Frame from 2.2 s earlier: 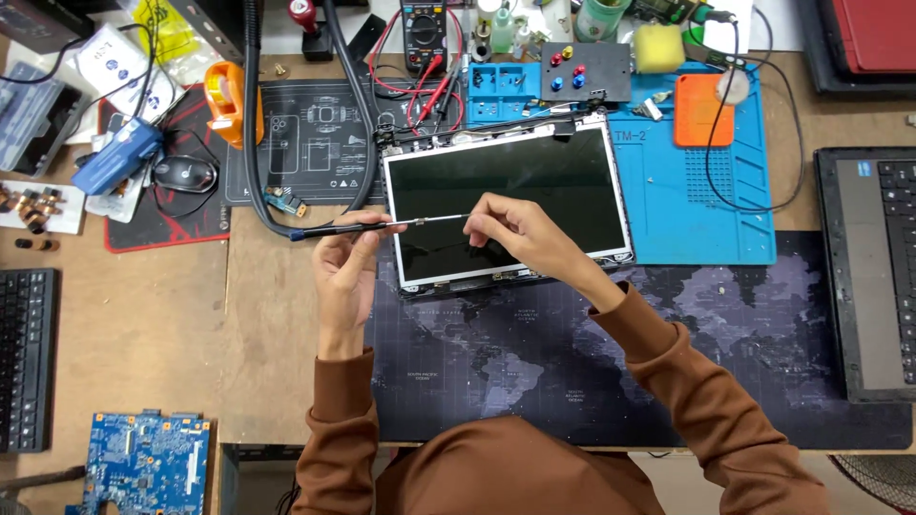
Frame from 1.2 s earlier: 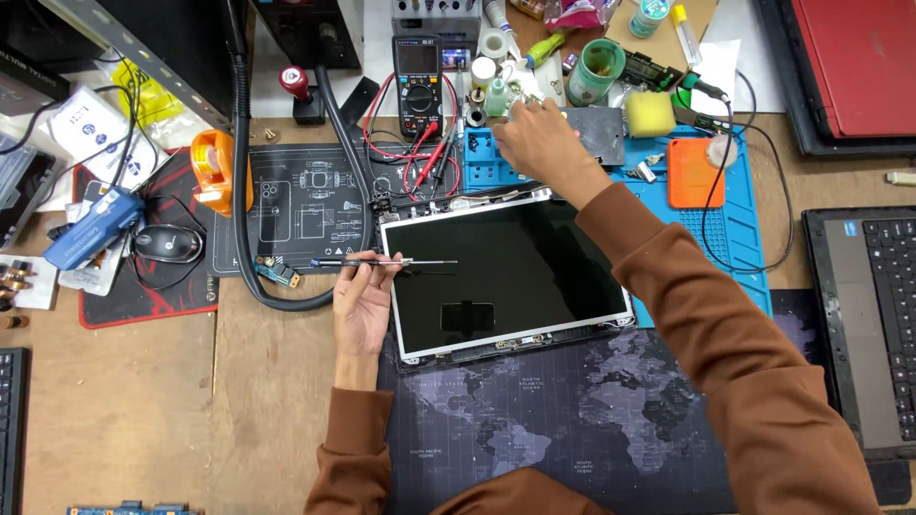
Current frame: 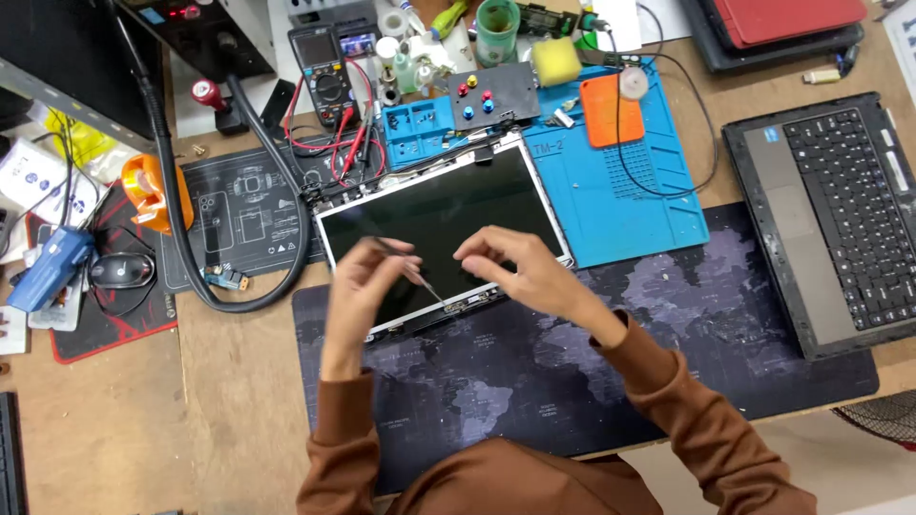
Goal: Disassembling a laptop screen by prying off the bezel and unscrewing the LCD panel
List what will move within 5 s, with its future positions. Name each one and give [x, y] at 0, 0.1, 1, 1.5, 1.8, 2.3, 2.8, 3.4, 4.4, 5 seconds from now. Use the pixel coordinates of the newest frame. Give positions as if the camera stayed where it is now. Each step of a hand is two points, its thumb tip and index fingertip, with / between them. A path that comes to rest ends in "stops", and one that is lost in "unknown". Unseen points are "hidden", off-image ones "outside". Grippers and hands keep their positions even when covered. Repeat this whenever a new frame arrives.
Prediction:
black precision screwdriver with blue cap: [405, 266] [453, 258] [631, 312] [626, 310] [624, 308] [626, 305] [624, 303] [621, 299] [681, 237] [687, 232]
laptop LCD screen assembly: [441, 233] [441, 233] [441, 233] [441, 233] [441, 233] [441, 233] [444, 230] [440, 230] [459, 221] [458, 208]
left hand: [402, 259]/[407, 244] [464, 273]/[463, 252] [554, 261]/[558, 246] [558, 261]/[559, 245] [568, 263]/[566, 239] [568, 259]/[566, 232] [567, 260]/[577, 235] [561, 263]/[564, 243] [570, 270]/[593, 246] [562, 274]/[592, 243]
right hand: [465, 261]/[457, 257] [472, 270]/[466, 251] [628, 259]/[621, 276] [629, 257]/[619, 272] [628, 256]/[619, 272] [630, 253]/[621, 270] [632, 256]/[619, 273] [631, 253]/[614, 263] [730, 223]/[732, 216] [740, 223]/[749, 210]

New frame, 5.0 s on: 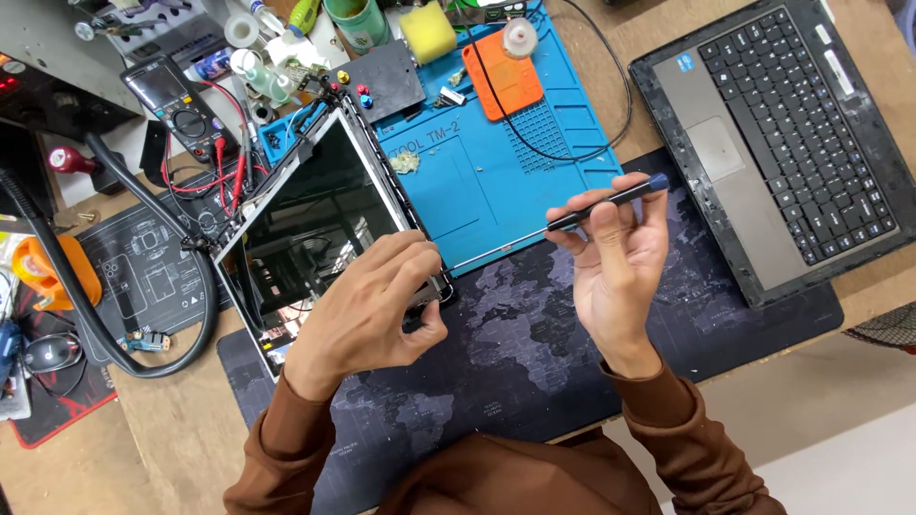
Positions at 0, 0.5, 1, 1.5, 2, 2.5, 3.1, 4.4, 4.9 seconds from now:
black precision screwdriver with blue cap: [561, 223] [558, 219] [553, 204] [548, 202] [547, 210] stops
laptop LCD screen assembly: [326, 240] [327, 244] [343, 263] stops
left hand: [432, 299]/[447, 264] [438, 297]/[455, 266] [471, 289]/[487, 259] [467, 273]/[480, 251] [458, 253]/[472, 246] [466, 260]/[468, 250] [466, 258]/[464, 250] [458, 254]/[478, 249] [464, 257]/[476, 252]
right hand: [610, 206]/[623, 186] [603, 203]/[617, 182] [573, 178]/[620, 159] [572, 181]/[610, 165] [583, 186]/[607, 176] [591, 191]/[615, 179] [591, 190]/[613, 178] [585, 190]/[617, 173] [589, 191]/[619, 171]

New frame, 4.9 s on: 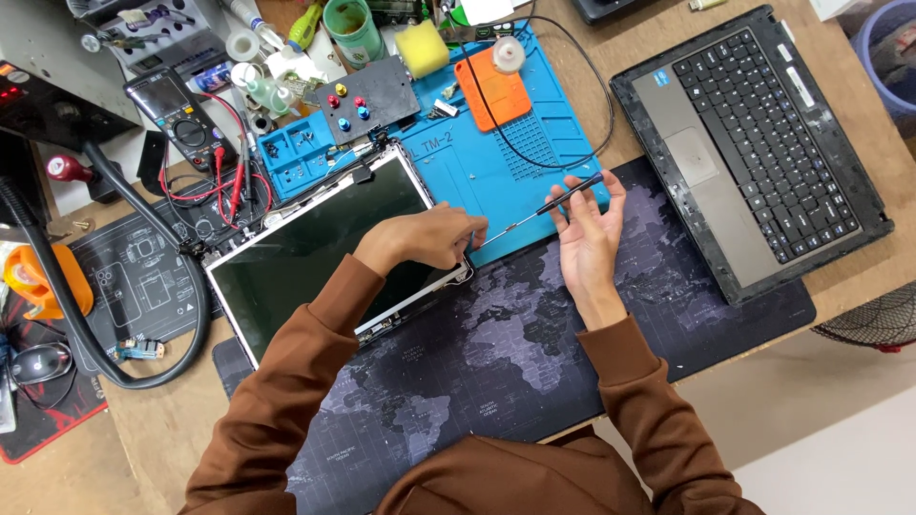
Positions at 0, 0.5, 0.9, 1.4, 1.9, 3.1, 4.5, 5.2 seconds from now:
black precision screwdriver with blue cap: [544, 209] [545, 204] [563, 262] [504, 276] [504, 287] [516, 266] [509, 245] [475, 268]
left hand: [459, 258]/[471, 253] [470, 246]/[463, 245] [469, 247]/[467, 246] [466, 245]/[469, 245] [464, 232]/[461, 230] [277, 198]/[279, 203] [247, 197]/[252, 197] [217, 321]/[208, 310]
right hand: [577, 193]/[604, 174] [583, 190]/[610, 175] [574, 207]/[572, 190] [466, 267]/[471, 277] [462, 275]/[474, 289] [494, 211]/[483, 218] [496, 198]/[484, 212] [437, 250]/[462, 268]

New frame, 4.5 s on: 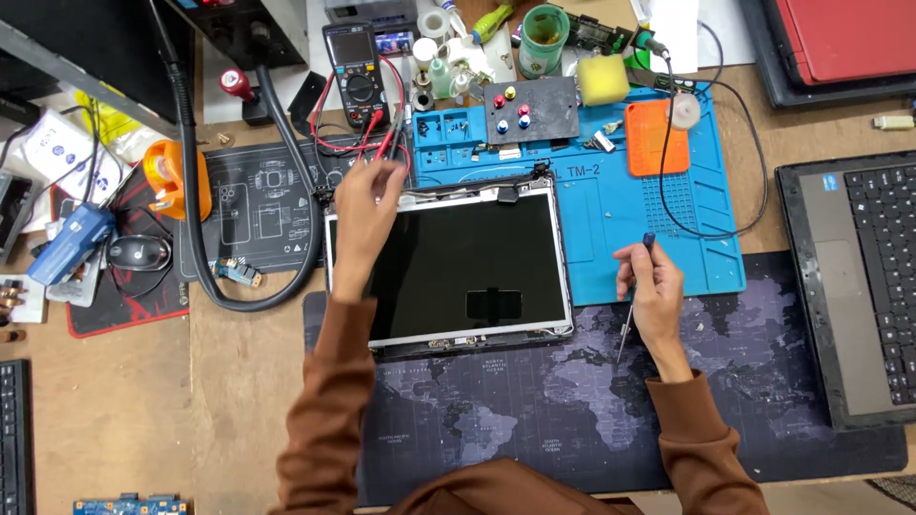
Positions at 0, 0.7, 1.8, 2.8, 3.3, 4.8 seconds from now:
black precision screwdriver with blue cap: [634, 296] [599, 309] [640, 332] [591, 320] [634, 280] [558, 305]
laptop LCD screen assembly: [448, 263] [445, 270] [472, 283] [504, 241] [512, 281] [381, 288]
left hand: [407, 170]/[407, 171] [329, 274]/[324, 262] [336, 259]/[353, 246] [351, 305]/[355, 293] [298, 326]/[387, 284] [343, 353]/[331, 342]
right hand: [638, 247]/[617, 256] [566, 279]/[583, 304] [604, 288]/[625, 315] [579, 286]/[613, 307] [592, 264]/[643, 260] [529, 276]/[554, 273]

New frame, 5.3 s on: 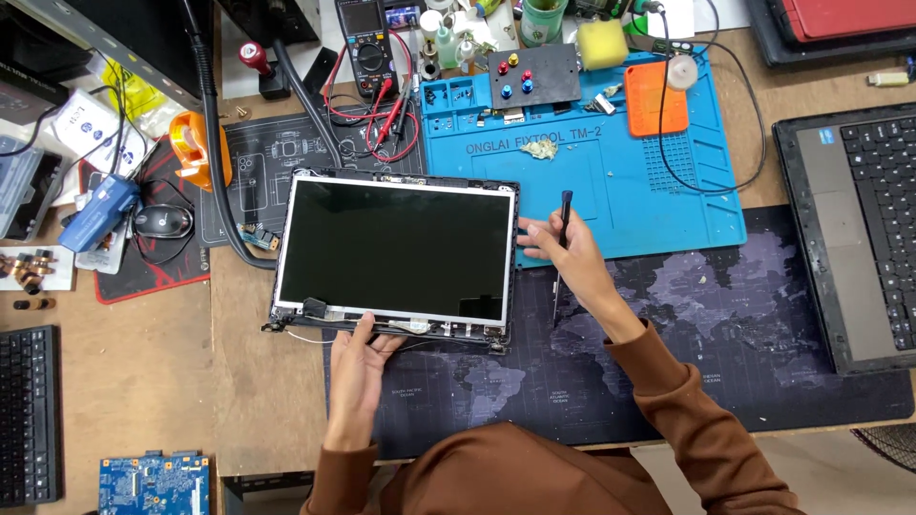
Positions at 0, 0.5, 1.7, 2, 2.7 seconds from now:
black precision screwdriver with blue cap: [560, 257] [559, 250] [578, 211] [585, 209] [587, 209]
left hand: [366, 316]/[366, 316] [353, 318]/[371, 338] [489, 188]/[506, 186] [493, 180]/[507, 185] [502, 186]/[510, 191]
right hand: [531, 226]/[555, 230] [557, 198]/[553, 231] [596, 230]/[591, 221] [605, 227]/[599, 218] [606, 228]/[602, 218]

